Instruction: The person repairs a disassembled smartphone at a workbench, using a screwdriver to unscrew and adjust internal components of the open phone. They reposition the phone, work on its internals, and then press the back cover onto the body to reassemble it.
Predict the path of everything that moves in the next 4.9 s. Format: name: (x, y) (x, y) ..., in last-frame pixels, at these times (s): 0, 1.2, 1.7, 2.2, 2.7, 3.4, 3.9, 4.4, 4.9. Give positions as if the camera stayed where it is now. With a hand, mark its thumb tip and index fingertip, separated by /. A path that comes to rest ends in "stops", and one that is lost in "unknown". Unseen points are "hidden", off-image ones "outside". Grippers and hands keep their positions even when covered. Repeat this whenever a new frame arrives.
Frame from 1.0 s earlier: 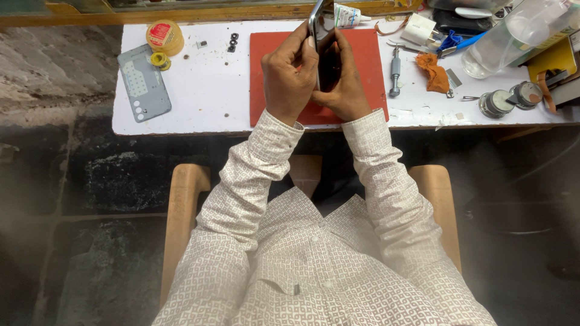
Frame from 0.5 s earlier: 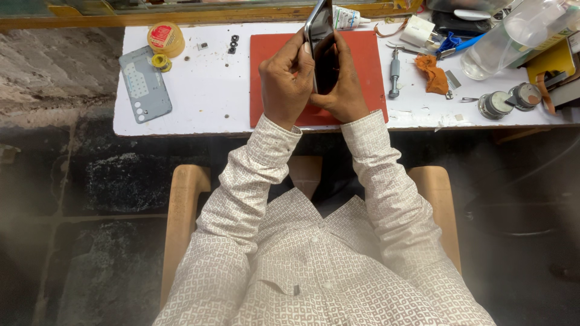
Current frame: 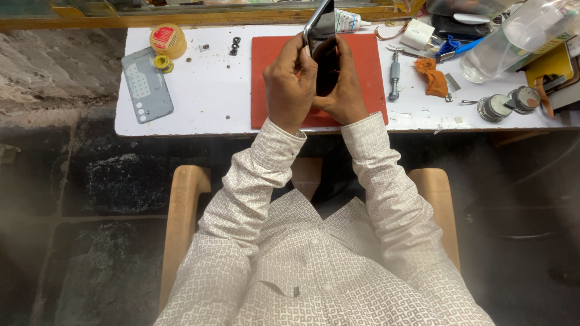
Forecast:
black-screen smartphone: (323, 47) (319, 45) (315, 47) (309, 53) (297, 57) (295, 63) (295, 72) (312, 91) (312, 86)
left hand: (309, 47)/(310, 34) (299, 44)/(297, 40) (290, 42)/(288, 44) (282, 38)/(283, 51) (268, 40)/(275, 40) (265, 43)/(264, 52) (259, 59)/(266, 47) (267, 90)/(271, 86) (267, 80)/(266, 79)
right hand: (295, 91)/(334, 25) (290, 91)/(333, 24) (293, 92)/(332, 25) (294, 96)/(328, 32) (295, 100)/(323, 36) (294, 102)/(318, 40) (297, 104)/(321, 47) (332, 94)/(339, 81) (329, 92)/(340, 71)

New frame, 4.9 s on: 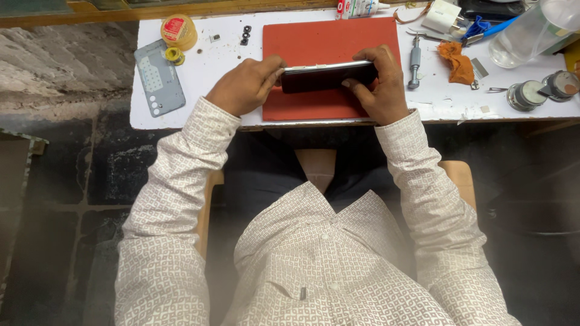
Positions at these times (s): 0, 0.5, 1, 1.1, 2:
left hand: (281, 71)/(281, 70) (283, 65)/(292, 62) (287, 62)/(300, 60) (287, 62)/(300, 60) (298, 61)/(305, 58)

